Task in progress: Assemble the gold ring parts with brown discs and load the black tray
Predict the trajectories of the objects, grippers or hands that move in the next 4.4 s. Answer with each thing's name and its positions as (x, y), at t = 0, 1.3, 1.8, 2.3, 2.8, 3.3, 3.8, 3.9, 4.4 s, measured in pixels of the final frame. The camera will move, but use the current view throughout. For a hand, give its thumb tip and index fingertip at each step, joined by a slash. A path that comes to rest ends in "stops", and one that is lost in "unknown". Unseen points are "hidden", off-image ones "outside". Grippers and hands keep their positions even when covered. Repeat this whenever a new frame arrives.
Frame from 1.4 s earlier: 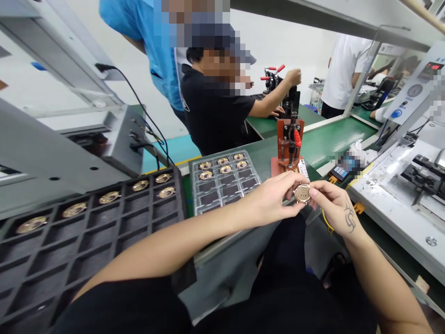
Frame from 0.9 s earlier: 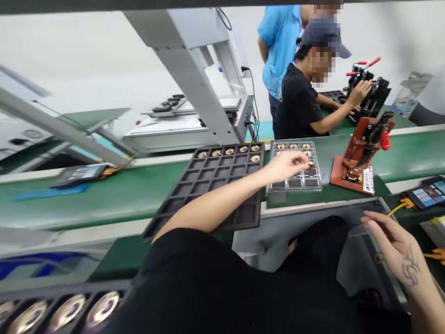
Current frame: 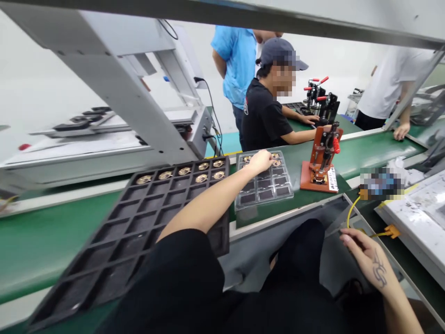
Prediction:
gold ring part: (276, 162) outside hidden outside outside outside stops
left hand: (276, 164)/(271, 164) outside outside outside outside outside outside outside outside/(444, 271)
right hand: (344, 237)/(341, 233) outside unknown

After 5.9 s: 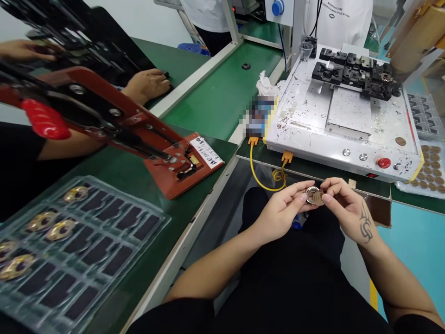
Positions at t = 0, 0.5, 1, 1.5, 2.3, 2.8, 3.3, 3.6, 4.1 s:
gold ring part: (313, 195) (313, 198) (314, 198) (311, 195) (294, 188) (272, 171) (232, 152) (212, 158) (191, 155)
brown disc: (317, 197) (313, 199) (314, 199) (311, 195) (293, 192) (262, 178) (218, 156) (200, 162) (184, 157)
red-handled press lever: (45, 120) (45, 120) (45, 120) (45, 120) (45, 120) outside outside outside outside
left hand: (312, 195)/(317, 184) (312, 197)/(319, 186) (311, 197)/(319, 186) (311, 203)/(313, 178) (295, 192)/(294, 192) (113, 121)/(132, 148) unknown
right hand: (323, 195)/(327, 202) (318, 196)/(322, 203) (319, 196)/(322, 203) (314, 198)/(313, 193) (295, 198)/(296, 177) (276, 181)/(269, 164) (232, 164)/(229, 148) (213, 168)/(209, 155) (191, 164)/(189, 157)

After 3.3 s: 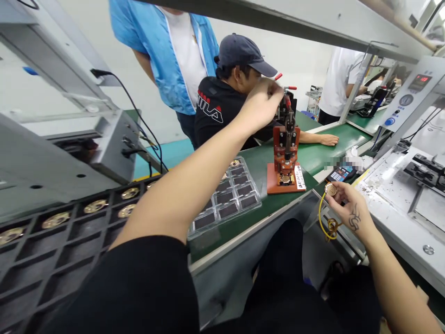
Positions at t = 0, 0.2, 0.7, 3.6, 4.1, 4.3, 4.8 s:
gold ring part: (331, 189) (313, 186) (294, 176) hidden hidden hidden hidden
brown disc: (331, 189) (313, 186) (294, 176) hidden hidden hidden hidden
red-handled press lever: (281, 93) (288, 107) (288, 107) hidden hidden hidden hidden
left hand: (282, 83)/(280, 93) (280, 176)/(278, 178) (284, 186)/(282, 182) unknown
right hand: (327, 197)/(330, 186) (311, 192)/(312, 183) (292, 181)/(292, 177) outside outside outside outside

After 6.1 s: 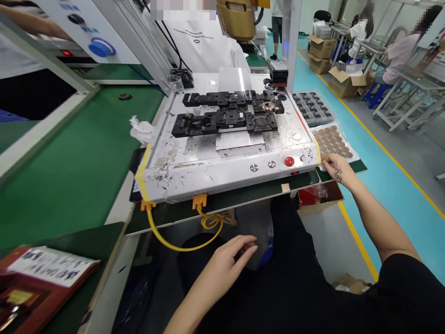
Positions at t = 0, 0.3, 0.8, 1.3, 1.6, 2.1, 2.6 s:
clear sheet of brown discs: (333, 144) (329, 142) (331, 143) (356, 122) (374, 107) (341, 160) (337, 165)
left hand: (254, 246)/(258, 243) (254, 244)/(258, 243) (278, 227)/(281, 228) (322, 210)/(327, 203) (330, 210)/(334, 204) (324, 180)/(327, 177) (321, 188)/(322, 187)
right hand: (324, 162)/(324, 166) (335, 146)/(336, 152) (347, 132)/(345, 138) unknown

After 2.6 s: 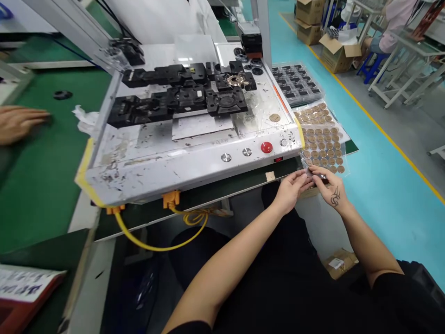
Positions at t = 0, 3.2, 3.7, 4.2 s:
clear sheet of brown discs: (323, 148) (328, 183) (264, 216) (232, 208)
left hand: (307, 174)/(308, 172) (320, 185)/(332, 195) unknown
right hand: (315, 177)/(311, 172) (327, 219)/(312, 217) (268, 290)/(265, 298) (274, 226)/(269, 233)

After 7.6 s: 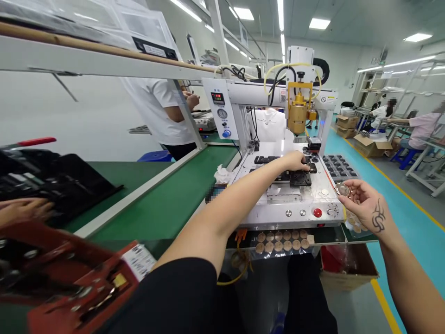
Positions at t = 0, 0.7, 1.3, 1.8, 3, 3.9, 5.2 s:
gold ring part: (302, 160) (298, 151) (264, 169) (255, 224) (261, 267) (256, 280) (261, 277)
gold ring part: (342, 189) (309, 165) (303, 165) (299, 166) (299, 166) hidden hidden
brown disc: (325, 192) (325, 192) (325, 192) (325, 192) (294, 234) (279, 272) (264, 275)
left hand: (310, 169)/(305, 168) (300, 159)/(299, 155) (270, 179)/(269, 170) (260, 235)/(257, 219) (255, 262)/(266, 253) (250, 280)/(263, 263) (260, 288)/(267, 266)
right hand: (338, 196)/(342, 186) (305, 170)/(309, 165) (302, 167)/(304, 167) (336, 207)/(343, 206) (291, 234)/(293, 232) (276, 266)/(284, 276) (267, 279)/(273, 280)

